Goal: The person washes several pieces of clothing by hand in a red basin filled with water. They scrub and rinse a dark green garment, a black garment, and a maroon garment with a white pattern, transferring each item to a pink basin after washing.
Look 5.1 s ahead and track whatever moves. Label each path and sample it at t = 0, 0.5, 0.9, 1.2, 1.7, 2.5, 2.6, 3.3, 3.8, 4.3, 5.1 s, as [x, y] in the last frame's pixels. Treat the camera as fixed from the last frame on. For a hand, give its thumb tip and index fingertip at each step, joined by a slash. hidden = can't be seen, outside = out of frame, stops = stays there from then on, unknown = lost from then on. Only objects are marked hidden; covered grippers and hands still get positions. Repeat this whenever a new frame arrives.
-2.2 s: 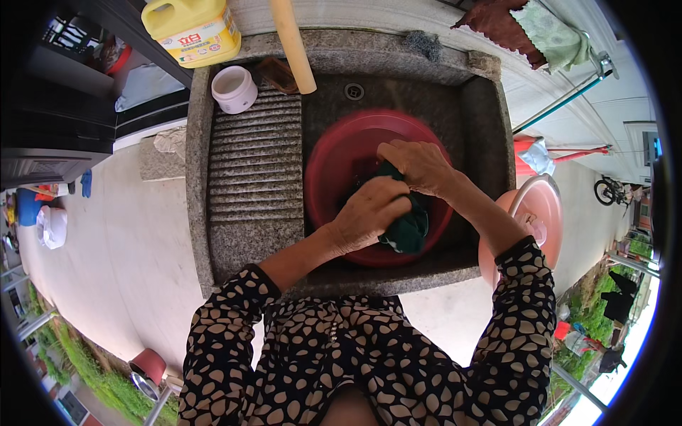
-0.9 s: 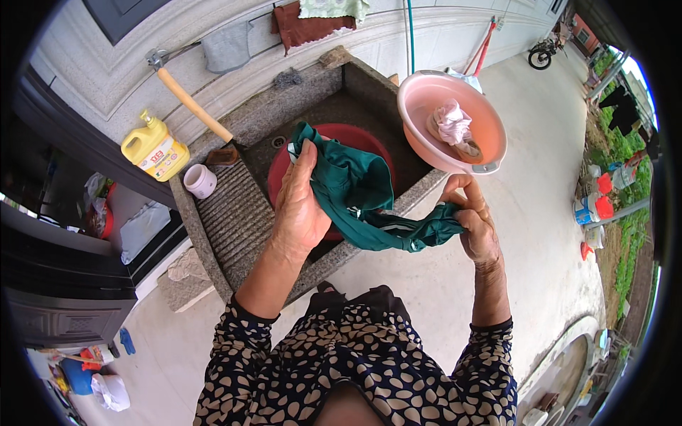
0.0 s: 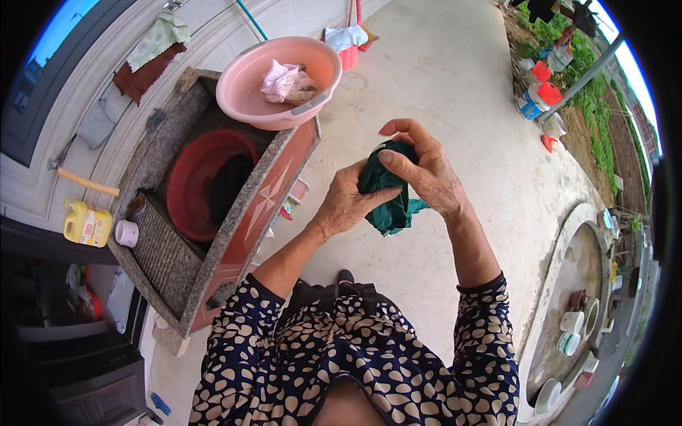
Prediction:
dark green garment with white stripes: [388, 192] [351, 176] [287, 132] [218, 140] [259, 55] [247, 88] stops
black garment: [227, 187] [227, 187] [227, 187] [227, 187] [227, 187] [227, 187] [227, 187] [247, 206] [201, 177] [231, 198] [200, 192]
left hand: [400, 191]/[392, 164] [310, 150]/[315, 137] [298, 168]/[276, 93] [184, 136]/[195, 106] [187, 172]/[195, 172] [213, 208]/[211, 207] [213, 217]/[210, 216] [236, 217]/[234, 218] [180, 198]/[179, 200] [225, 204]/[213, 197] [174, 198]/[185, 184]
right hand: [382, 161]/[382, 135] [439, 158]/[436, 159] [281, 124]/[293, 98] [231, 210]/[236, 180] [253, 28]/[248, 12] [260, 85]/[244, 67] [229, 105]/[218, 91] [224, 188]/[232, 177] [194, 148]/[197, 139] [221, 187]/[219, 171] [185, 218]/[177, 208]

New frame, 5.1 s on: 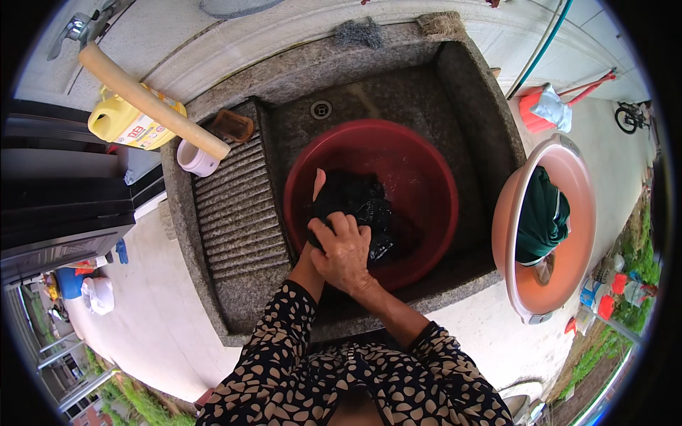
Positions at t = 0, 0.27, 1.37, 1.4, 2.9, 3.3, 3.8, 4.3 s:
black garment: [355, 210] [357, 202] [364, 207] [363, 208] [355, 196] [364, 211] [367, 208] [375, 211]
left hand: [312, 185]/[343, 182] [313, 191]/[333, 184] [346, 203]/[327, 175] [346, 200]/[323, 176] [333, 184]/[319, 168] [346, 197]/[334, 186] [309, 177]/[330, 169] [321, 187]/[336, 187]
right hand: [317, 244]/[314, 222] [304, 201]/[321, 199] [368, 177]/[369, 160] [373, 173]/[375, 156] [380, 172]/[381, 150] [372, 179]/[371, 164] [304, 216]/[317, 217] [326, 179]/[332, 186]

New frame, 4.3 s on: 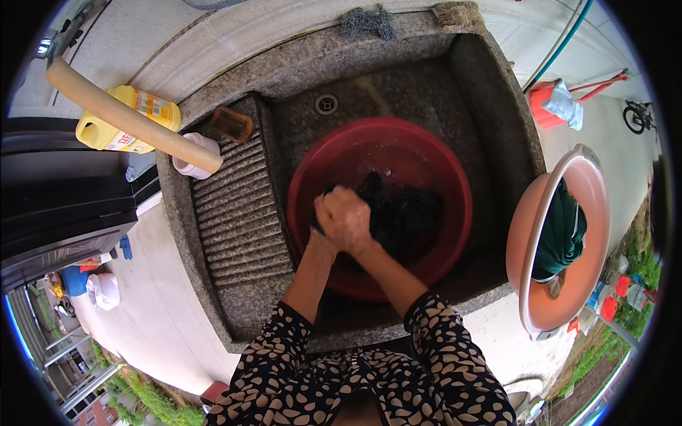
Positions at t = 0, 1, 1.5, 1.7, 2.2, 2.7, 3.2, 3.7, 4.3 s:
black garment: [389, 216] [381, 208] [384, 217] [391, 222] [380, 212] [343, 230] [306, 261] [352, 217] [333, 218]
left hand: [332, 190]/[347, 189] [318, 172]/[343, 168] [313, 194]/[328, 194] [336, 190]/[351, 188] [342, 187]/[358, 186] [287, 224]/[291, 220] [218, 281]/[216, 280] [338, 177]/[333, 166] [315, 187]/[343, 187]
right hand: [338, 182]/[344, 190] [315, 223]/[315, 213] [303, 219]/[319, 228] [339, 168]/[350, 184] [395, 131]/[393, 143] [394, 140]/[394, 119] [399, 172]/[396, 175] [395, 187]/[406, 167] [316, 241]/[315, 224]

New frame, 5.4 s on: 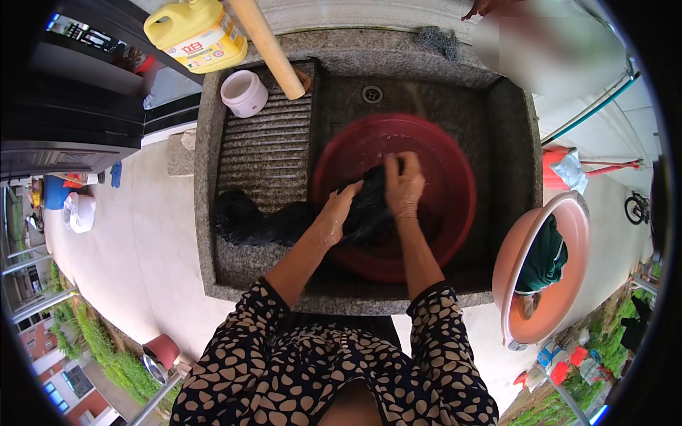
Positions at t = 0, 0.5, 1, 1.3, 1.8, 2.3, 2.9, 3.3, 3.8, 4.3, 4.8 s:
black garment: [320, 218] [365, 209] [306, 210] [307, 215] [380, 195] [388, 195] [375, 212] [390, 230] [350, 237] [449, 247] [393, 188]
left hand: [355, 178]/[362, 181] [379, 179]/[371, 168] [351, 153]/[371, 163] [360, 161]/[371, 167] [388, 167]/[374, 145] [391, 162]/[386, 160] [373, 200]/[372, 180] [322, 185]/[316, 178] [377, 219]/[372, 203] [503, 156]/[496, 130] [379, 162]/[374, 146]
right hand: [393, 161]/[398, 163] [400, 187]/[411, 170] [339, 177]/[347, 172] [364, 168]/[367, 176] [415, 173]/[430, 162] [423, 184]/[432, 164] [445, 196]/[442, 191] [554, 237]/[549, 223] [394, 237]/[405, 213] [508, 254]/[511, 231] [420, 176]/[431, 163]

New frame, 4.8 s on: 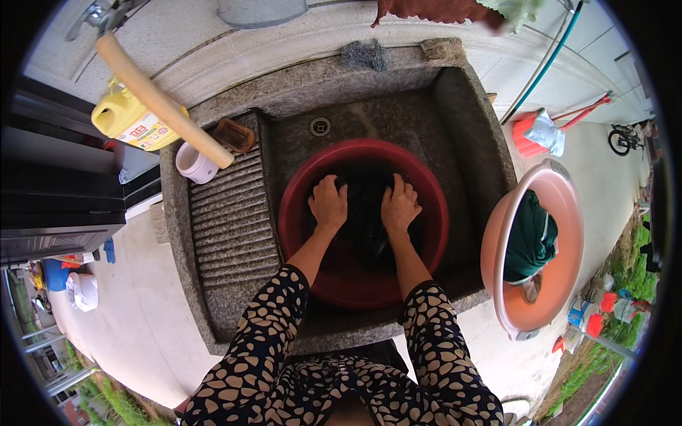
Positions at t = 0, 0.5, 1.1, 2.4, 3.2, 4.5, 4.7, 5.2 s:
black garment: [364, 213] [363, 228] [367, 232] [353, 223] [351, 228] [358, 217] [362, 220] [345, 218]
left hand: [344, 191]/[335, 178] [337, 210]/[337, 194] [337, 217]/[349, 212] [326, 190]/[333, 191] [313, 208]/[330, 204] [327, 241]/[331, 225] [351, 227]/[363, 205] [369, 262]/[374, 234]
right hand: [388, 193]/[396, 178] [382, 196]/[384, 178] [315, 208]/[329, 215] [368, 192]/[362, 191] [319, 223]/[326, 206] [398, 225]/[405, 210] [400, 231]/[411, 216] [380, 243]/[383, 228]

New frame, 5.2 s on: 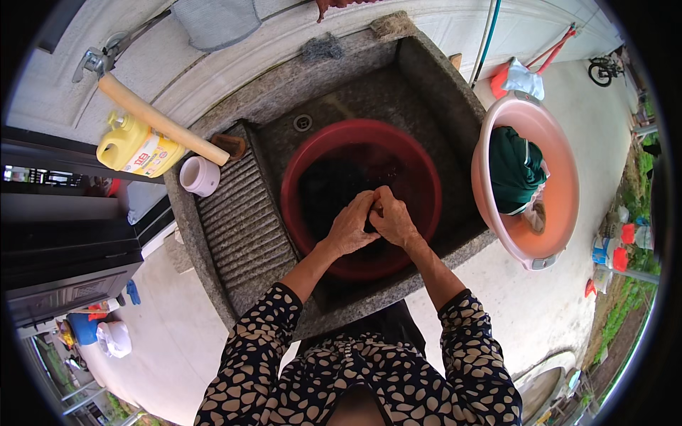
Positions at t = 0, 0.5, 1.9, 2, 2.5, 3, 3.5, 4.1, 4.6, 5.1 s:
black garment: [341, 195] [331, 206] [295, 256] [295, 254] [295, 217] [297, 213] [329, 190] [353, 182] [356, 177] [359, 204]
left hand: [373, 231]/[371, 203] [323, 250]/[308, 245] [253, 303]/[236, 299] [252, 300]/[235, 296] [233, 241]/[230, 241] [236, 235]/[231, 237] [221, 176]/[235, 163] [263, 177]/[263, 165] [339, 172]/[327, 158] [341, 186]/[337, 171]
right hand: [379, 210]/[379, 195] [371, 240]/[352, 226] [331, 257]/[327, 234] [335, 261]/[330, 241] [343, 208]/[350, 197] [341, 215]/[345, 197] [434, 142]/[427, 62] [467, 110]/[457, 104] [373, 160]/[378, 144] [367, 175]/[367, 158]

